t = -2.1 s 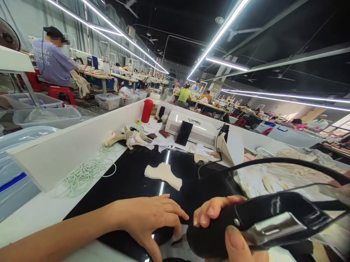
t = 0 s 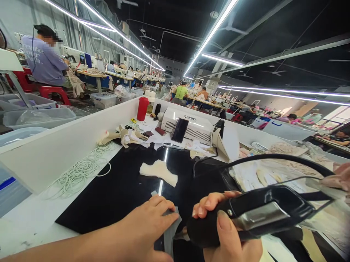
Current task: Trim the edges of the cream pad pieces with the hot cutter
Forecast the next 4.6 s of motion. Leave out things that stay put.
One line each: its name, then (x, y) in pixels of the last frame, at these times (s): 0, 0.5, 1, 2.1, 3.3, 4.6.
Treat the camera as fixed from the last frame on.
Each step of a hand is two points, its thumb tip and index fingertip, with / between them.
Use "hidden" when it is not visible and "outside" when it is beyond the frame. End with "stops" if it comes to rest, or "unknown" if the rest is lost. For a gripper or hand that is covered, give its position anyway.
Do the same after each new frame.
black electric hot cutter: (252, 216) (264, 224) (278, 233) (271, 231) (263, 235) (300, 237)
thin cream pad piece: (170, 227) (171, 230) (179, 228) (177, 243) (177, 240) (180, 239)
left hand: outside/(182, 223) outside/(181, 226) (168, 242)/(176, 227) (170, 246)/(182, 249) outside/(183, 256) outside/(193, 253)

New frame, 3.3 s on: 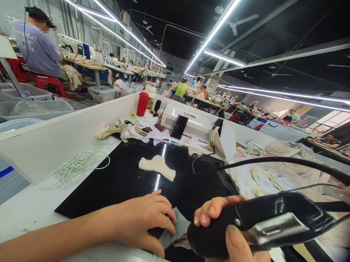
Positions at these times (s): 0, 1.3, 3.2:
black electric hot cutter: (257, 226) (297, 229) (345, 213)
thin cream pad piece: (174, 230) (177, 229) (164, 176)
left hand: (167, 260)/(179, 245) (170, 261)/(189, 242) (163, 177)/(164, 165)
right hand: (237, 217)/(236, 200) (255, 209)/(266, 206) (176, 185)/(172, 187)

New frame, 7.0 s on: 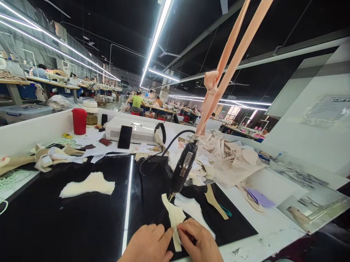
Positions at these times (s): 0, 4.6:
left hand: (167, 250)/(171, 229) (107, 219)/(115, 216)
right hand: (181, 229)/(177, 237) (190, 212)/(189, 211)

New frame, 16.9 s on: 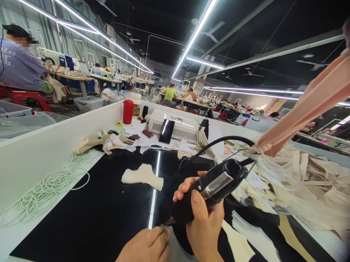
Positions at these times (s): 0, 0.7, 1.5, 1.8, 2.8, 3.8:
black electric hot cutter: (211, 189) (289, 247) (290, 245) (289, 251) (286, 254) outside
thin cream pad piece: (176, 249) (178, 254) (164, 260) (164, 260) (161, 258) (162, 261)
left hand: (172, 250)/(169, 243) outside/(173, 246) outside outside outside outside
right hand: (194, 187)/(200, 177) (277, 243)/(261, 214) (266, 238)/(257, 216) (266, 248)/(254, 219) (262, 254)/(252, 223) (259, 257)/(251, 225)

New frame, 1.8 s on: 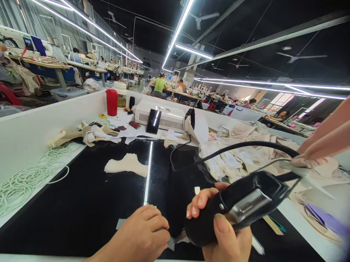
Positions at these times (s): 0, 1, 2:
black electric hot cutter: (238, 208) (235, 210) (235, 217)
left hand: (169, 239)/(167, 244) (169, 240)/(166, 243) (167, 245)/(171, 237)
right hand: (220, 208)/(218, 189) (217, 213)/(216, 192) (215, 216)/(215, 194)

